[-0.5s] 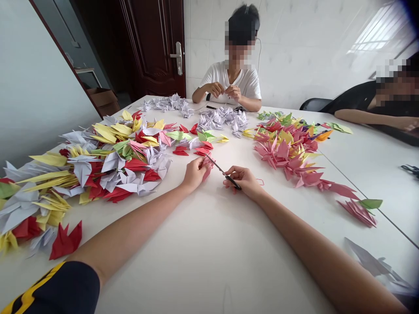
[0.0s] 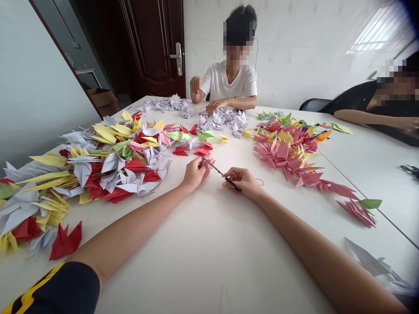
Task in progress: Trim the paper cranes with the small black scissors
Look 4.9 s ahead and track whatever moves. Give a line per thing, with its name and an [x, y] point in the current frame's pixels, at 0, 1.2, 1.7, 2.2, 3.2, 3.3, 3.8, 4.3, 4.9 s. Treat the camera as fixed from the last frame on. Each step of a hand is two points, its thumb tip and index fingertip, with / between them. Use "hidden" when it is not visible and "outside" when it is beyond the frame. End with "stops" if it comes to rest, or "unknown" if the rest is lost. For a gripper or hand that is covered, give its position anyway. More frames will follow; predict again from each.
left hand: [210, 163]/[208, 167] [212, 164]/[210, 168] [211, 166]/[210, 169] [213, 167]/[212, 169] [218, 170]/[216, 173] [218, 170]/[216, 172] [216, 166]/[214, 169] [214, 163]/[213, 165] [209, 158]/[207, 162]

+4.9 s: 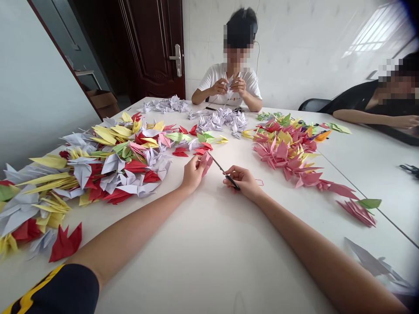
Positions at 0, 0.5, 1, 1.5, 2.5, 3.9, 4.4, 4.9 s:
left hand: [208, 159]/[206, 162] [207, 157]/[208, 167] [208, 167]/[205, 172] [206, 163]/[205, 161] [199, 160]/[199, 159] [200, 164]/[202, 163] stops

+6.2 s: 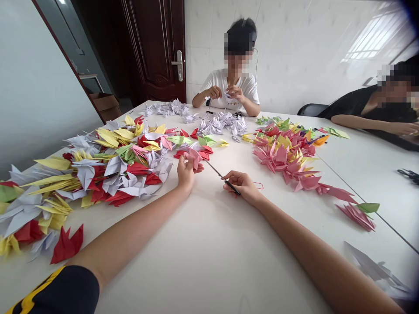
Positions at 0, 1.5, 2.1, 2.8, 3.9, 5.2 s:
small black scissors: [223, 178] [222, 179] [260, 161] [230, 170] [223, 175] [231, 169]
left hand: [193, 153]/[192, 159] [198, 157]/[197, 159] [200, 161]/[200, 161] [214, 170]/[214, 171] [152, 158]/[156, 153] [208, 180]/[215, 183]
right hand: [222, 186]/[223, 182] [220, 188]/[222, 182] [263, 156]/[260, 165] [228, 176]/[229, 172] [226, 183]/[223, 177] [229, 175]/[229, 170]

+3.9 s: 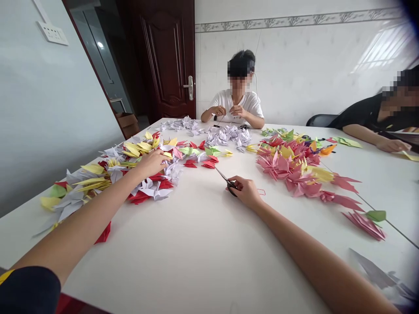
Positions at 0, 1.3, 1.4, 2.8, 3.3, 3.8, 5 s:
small black scissors: [227, 181] [234, 175] [234, 175] [238, 192] [233, 194] [233, 195] [228, 198]
yellow paper crane: hidden [222, 186] [221, 186] [219, 182] [219, 183] [215, 180] [216, 178]
left hand: [167, 164]/[170, 161] [213, 184]/[220, 187] [212, 183]/[221, 184] [212, 185]/[223, 189] [212, 188]/[223, 188] [216, 185]/[215, 185] [213, 184]/[213, 176]
right hand: [229, 188]/[227, 183] [232, 180]/[233, 176] [232, 180]/[233, 177] [233, 196]/[236, 195] [230, 202]/[233, 199] [228, 203]/[233, 199] [223, 207]/[229, 203]

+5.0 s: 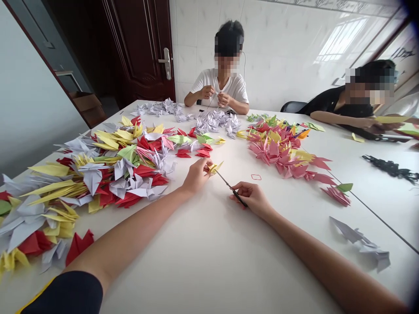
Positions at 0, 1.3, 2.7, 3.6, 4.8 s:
left hand: [212, 174]/[212, 166] [213, 172]/[213, 166] [206, 171]/[209, 173] stops

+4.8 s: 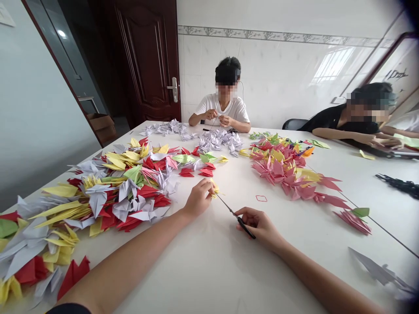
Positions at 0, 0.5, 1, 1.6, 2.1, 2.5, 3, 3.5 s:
small black scissors: [234, 214] [235, 214] [234, 214] [234, 213] [236, 214] [235, 214] [239, 206] [237, 209]
yellow paper crane: [215, 190] [215, 190] [215, 190] [214, 189] [215, 186] [215, 187] [213, 185] [209, 183]
left hand: [208, 194]/[212, 196] [208, 194]/[212, 196] [208, 194]/[212, 196] [209, 194]/[212, 196] [208, 193]/[211, 195] [209, 193]/[212, 194] [213, 182]/[207, 182] [208, 177]/[203, 183]
right hand: [234, 224]/[233, 219] [234, 225]/[233, 218] [234, 225]/[233, 218] [236, 225]/[235, 219] [235, 226]/[235, 218] [236, 226]/[235, 218] [241, 216]/[238, 207] [240, 218]/[236, 210]

